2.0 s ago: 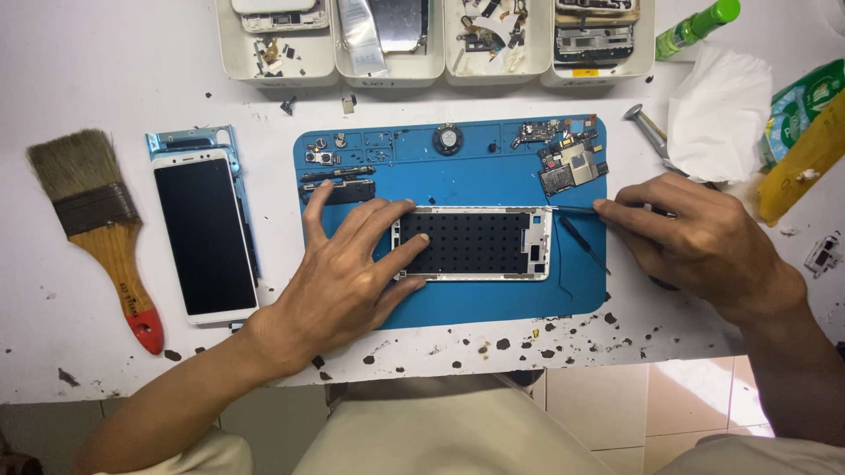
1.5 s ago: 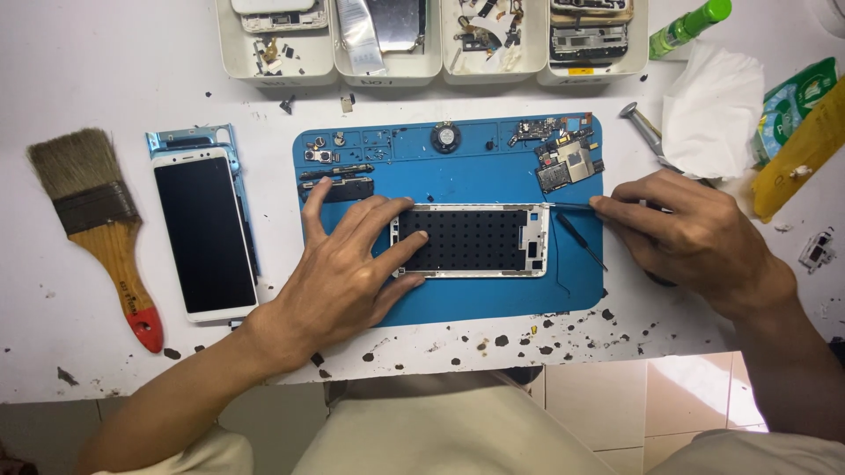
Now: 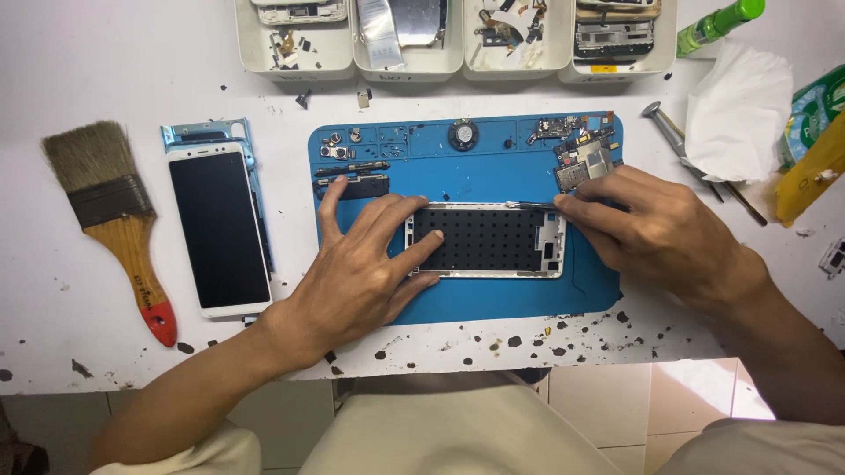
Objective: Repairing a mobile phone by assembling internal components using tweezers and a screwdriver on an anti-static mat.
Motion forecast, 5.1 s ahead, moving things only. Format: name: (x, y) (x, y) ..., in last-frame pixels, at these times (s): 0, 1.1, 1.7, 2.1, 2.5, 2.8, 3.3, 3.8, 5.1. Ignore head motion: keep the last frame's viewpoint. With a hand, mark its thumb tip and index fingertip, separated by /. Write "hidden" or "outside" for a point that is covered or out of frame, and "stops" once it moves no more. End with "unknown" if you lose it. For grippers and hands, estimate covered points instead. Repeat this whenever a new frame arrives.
black tweezers: (568, 205) (473, 202) (585, 196) (603, 158) (614, 156) (611, 159) (605, 170) (586, 187) (631, 172)
left hand: (436, 273)/(437, 238) (434, 277)/(435, 237) (433, 278)/(431, 238) outside outside (522, 329)/(525, 309) (385, 165)/(384, 163) (559, 341)/(494, 300) (378, 223)/(395, 188)
right hand: (573, 218)/(556, 202) (474, 205)/(461, 196) (579, 206)/(574, 186) (594, 165)/(589, 145) (606, 161)/(600, 146) (603, 167)/(597, 148) (595, 177)/(592, 156) (571, 192)/(574, 172) (621, 178)/(635, 159)

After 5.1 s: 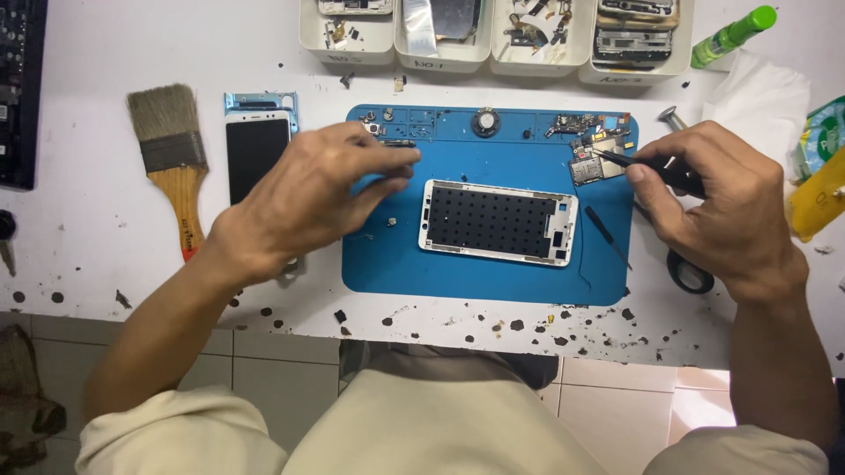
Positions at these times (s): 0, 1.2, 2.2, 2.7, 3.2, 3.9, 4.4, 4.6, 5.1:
black tweezers: (642, 164) (615, 169) (563, 254) outside outside (810, 254) (600, 341) (620, 263) (738, 173)
white tissue: (758, 106) (758, 106) (758, 106) (758, 106) (758, 106) (714, 169) (533, 368) (495, 326) (485, 309)
left hand: (401, 188)/(420, 156) (365, 223)/(379, 223) (486, 276)/(478, 264) (438, 260)/(450, 204) (424, 261)/(441, 192) (423, 237)/(414, 194) (523, 362)/(542, 325) (491, 328)/(496, 300) (474, 301)/(477, 287)
right hand: (631, 169)/(646, 152) (603, 185)/(601, 160) (490, 275)/(480, 260) (823, 196)/(841, 197) (824, 204)/outside (758, 236)/(761, 228) (550, 348)/(539, 319) (584, 293)/(583, 234) (725, 175)/(741, 163)

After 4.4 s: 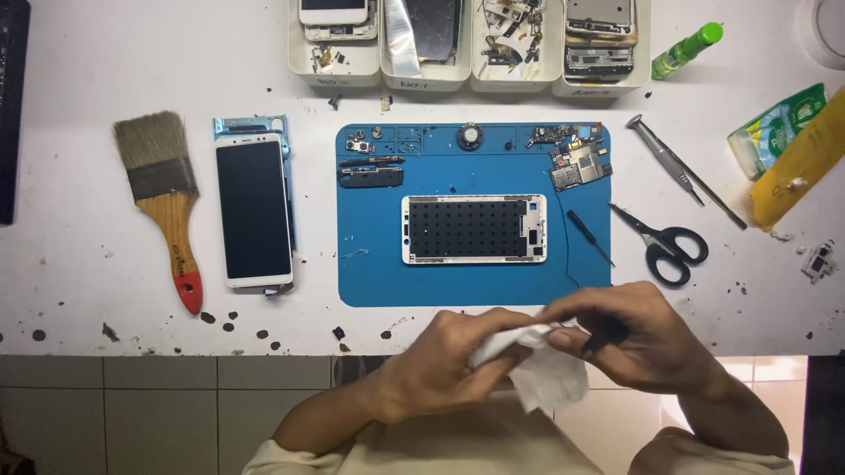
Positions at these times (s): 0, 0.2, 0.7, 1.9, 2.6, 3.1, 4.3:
black tweezers: (601, 330) (611, 257) (705, 171) (706, 152) stops
white tissue: (539, 363) (498, 326) (486, 312) (476, 307) (490, 330) (501, 337) (502, 336)
black-handled scissors: (660, 241) (660, 241) (660, 241) (670, 238) (592, 306) (570, 303) (550, 309)
left hand: (526, 361)/(541, 323) (492, 331)/(495, 303) (475, 305)/(475, 292) (476, 310)/(471, 272) (490, 315)/(498, 288) (505, 322)/(514, 291) (498, 315)/(514, 292)
right hand: (550, 345)/(538, 318) (577, 291)/(572, 235) (694, 174)/(707, 163) (682, 274)/(680, 216) (599, 346)/(539, 287) (578, 345)/(527, 295) (551, 353)/(511, 309)

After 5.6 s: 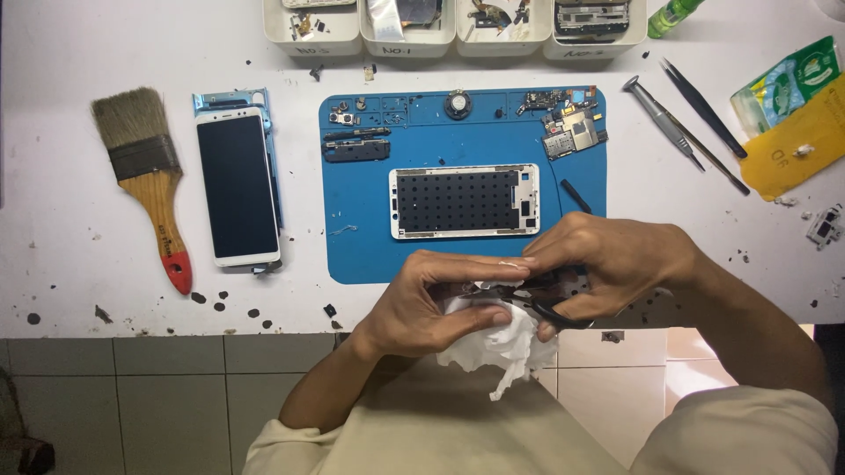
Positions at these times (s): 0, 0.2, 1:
white tissue: (495, 338) (498, 343) (450, 277)
black-handled scissors: (523, 293) (522, 292) (620, 220)
left hand: (510, 322)/(522, 274) (515, 327)/(528, 271) (436, 263)/(426, 208)
right hand: (542, 336)/(511, 302) (536, 319)/(512, 299) (632, 259)/(646, 189)

